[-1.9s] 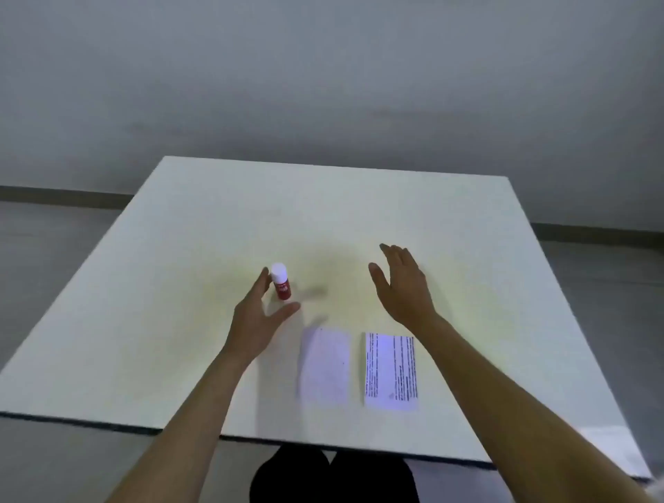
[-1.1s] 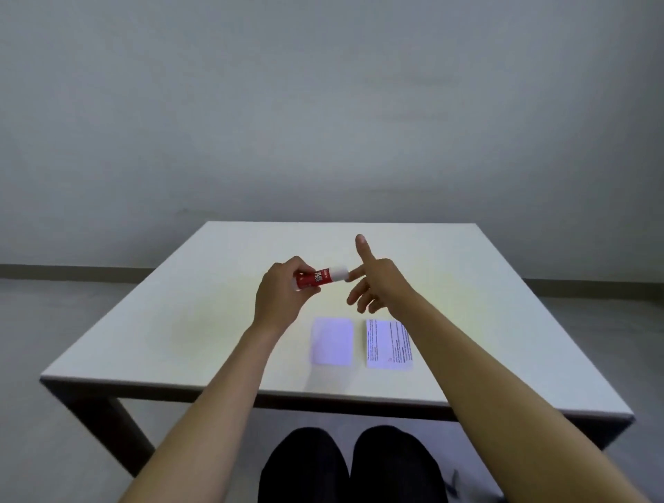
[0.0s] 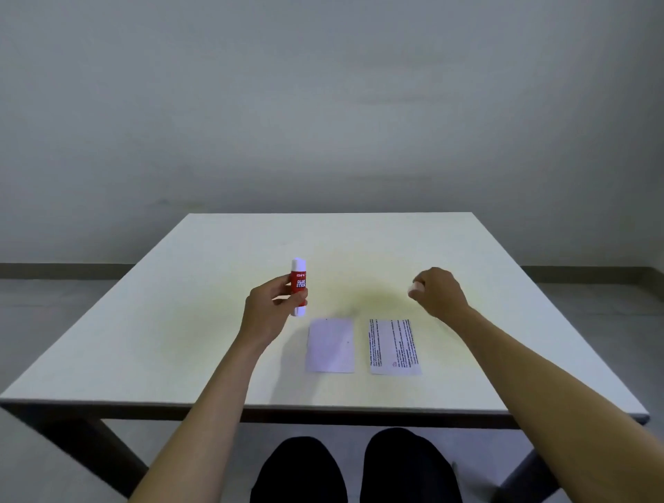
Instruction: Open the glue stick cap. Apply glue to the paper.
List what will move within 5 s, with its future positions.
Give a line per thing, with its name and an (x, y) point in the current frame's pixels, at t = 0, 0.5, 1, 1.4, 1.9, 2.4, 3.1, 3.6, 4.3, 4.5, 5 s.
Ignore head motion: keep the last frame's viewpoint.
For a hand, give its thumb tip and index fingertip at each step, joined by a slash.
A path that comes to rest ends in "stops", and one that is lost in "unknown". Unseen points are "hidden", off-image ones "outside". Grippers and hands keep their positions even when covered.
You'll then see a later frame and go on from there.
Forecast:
red glue stick: (299, 286) (312, 274) (348, 264) (350, 264) (358, 270) (356, 271) (386, 282) (338, 311) (331, 327) (334, 320) (353, 317)
left hand: (304, 291)/(305, 278) (323, 277)/(323, 270) (352, 263)/(350, 258) (354, 263)/(353, 256) (363, 271)/(364, 264) (363, 271)/(363, 263) (310, 327)/(313, 298) (316, 362)/(313, 315) stops
right hand: (420, 292)/(425, 301) (396, 290)/(411, 260) (373, 268)/(364, 266) (368, 272)/(359, 280) (380, 268)/(373, 300) (375, 272)/(369, 293) (389, 274)/(387, 281) (333, 316)/(330, 313) (328, 337)/(326, 335) (331, 329)/(330, 325) (352, 325)/(348, 321)

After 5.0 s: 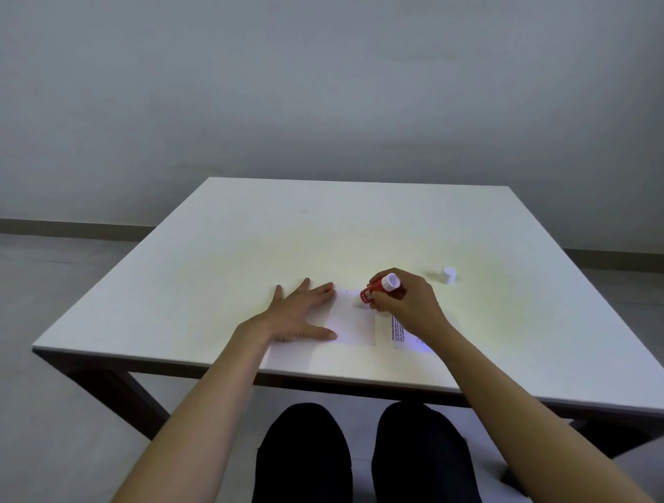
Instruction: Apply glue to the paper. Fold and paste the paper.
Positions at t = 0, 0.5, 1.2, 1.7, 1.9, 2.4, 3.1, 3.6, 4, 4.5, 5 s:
red glue stick: (378, 289) (391, 288) (387, 314) (368, 296) (352, 312) (385, 287) (330, 248) (309, 256) (309, 262) stops
blank white paper: (352, 318) (352, 318) (352, 318) (352, 318) (352, 318) (352, 318) (352, 318) (352, 318) (352, 318) (347, 318) (384, 272)
left hand: (336, 334)/(334, 287) (337, 335)/(334, 287) (337, 335)/(334, 286) (337, 339)/(334, 287) (339, 338)/(334, 286) (338, 322)/(330, 277) (330, 245)/(334, 254) (308, 250)/(311, 269) (307, 258)/(308, 271) (302, 249)/(267, 227) (361, 288)/(355, 294)
right hand: (376, 298)/(372, 293) (387, 294)/(383, 291) (391, 322)/(381, 318) (368, 302)/(364, 299) (353, 322)/(346, 316) (393, 288)/(395, 282) (359, 293)/(364, 278) (327, 371)/(354, 359) (336, 372)/(353, 368) (348, 375)/(349, 368) (395, 263)/(387, 269)

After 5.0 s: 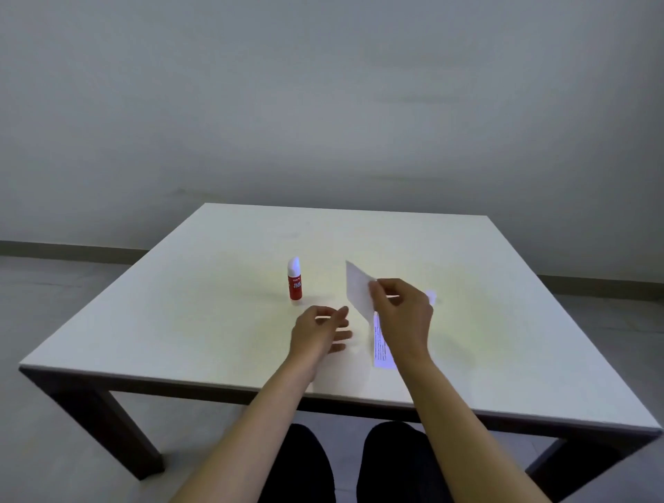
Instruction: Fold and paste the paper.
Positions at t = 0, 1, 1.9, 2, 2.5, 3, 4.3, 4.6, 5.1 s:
blank white paper: (360, 290) (403, 325) (405, 338) (404, 338) (403, 340) (397, 335) stops
left hand: (344, 308)/(339, 314) (377, 328)/(361, 313) (376, 340)/(367, 323) (375, 340)/(368, 322) (388, 354)/(382, 320) (390, 357)/(382, 318) (387, 357)/(379, 318) (385, 357)/(379, 317) (381, 355)/(375, 316)
right hand: (375, 284)/(368, 290) (414, 347)/(431, 357) (418, 362)/(433, 366) (418, 361)/(433, 364) (412, 355)/(414, 333) (415, 354)/(418, 327) (416, 355)/(408, 326) (415, 353)/(408, 326) (411, 353)/(405, 326)

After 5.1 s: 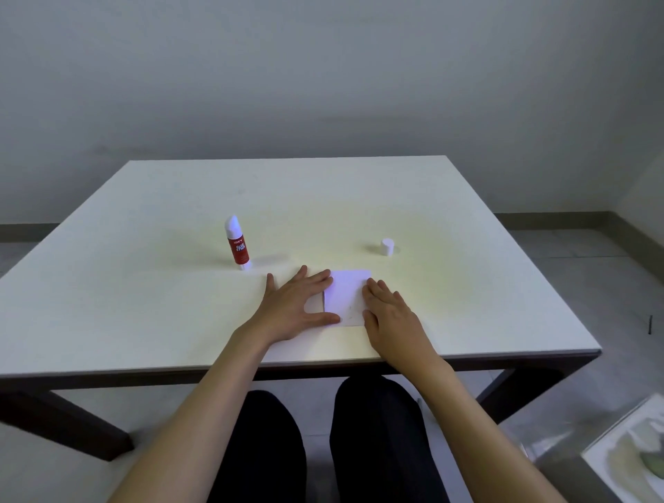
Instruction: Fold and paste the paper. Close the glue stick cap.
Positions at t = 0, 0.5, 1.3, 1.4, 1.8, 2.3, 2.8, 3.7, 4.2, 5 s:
red glue stick: (239, 246) (239, 246) (239, 246) (239, 246) (239, 246) (239, 246) (239, 246) (239, 246) (238, 245) (302, 242)
left hand: (339, 313)/(332, 272) (341, 314)/(333, 273) (340, 315)/(332, 269) (341, 315)/(331, 269) (339, 314)/(330, 269) (339, 316)/(330, 271) (340, 316)/(329, 270) (295, 275)/(291, 257) (243, 251)/(231, 240) (299, 238)/(307, 231)
right hand: (370, 307)/(364, 279) (350, 322)/(339, 298) (329, 330)/(321, 289) (338, 310)/(331, 277) (341, 322)/(337, 285) (357, 305)/(354, 272) (363, 316)/(356, 280) (342, 295)/(352, 252) (420, 273)/(402, 292) (327, 249)/(304, 267)

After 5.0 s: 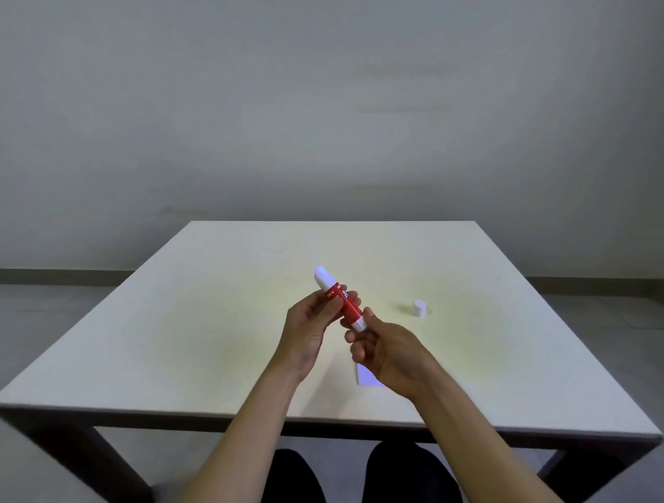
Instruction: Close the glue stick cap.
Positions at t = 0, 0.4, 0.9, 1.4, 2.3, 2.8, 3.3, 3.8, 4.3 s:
red glue stick: (342, 301) (354, 303) (352, 298) (354, 296) (326, 301) (336, 303) (337, 313) (333, 313) (317, 289)
white glue stick cap: (420, 308) (420, 308) (420, 308) (420, 308) (389, 293) (366, 282) (358, 307) (356, 304) (317, 272)
left hand: (339, 298)/(346, 291) (357, 298)/(360, 296) (351, 294)/(356, 289) (352, 294)/(357, 290) (339, 307)/(326, 299) (351, 308)/(339, 300) (350, 317)/(338, 307) (347, 317)/(334, 308) (328, 289)/(310, 290)
right hand: (364, 308)/(342, 324) (377, 304)/(362, 310) (369, 312)/(359, 327) (365, 310)/(371, 309) (418, 312)/(410, 297) (363, 289)/(364, 274) (356, 288)/(377, 319) (350, 302)/(350, 300) (400, 293)/(396, 286)

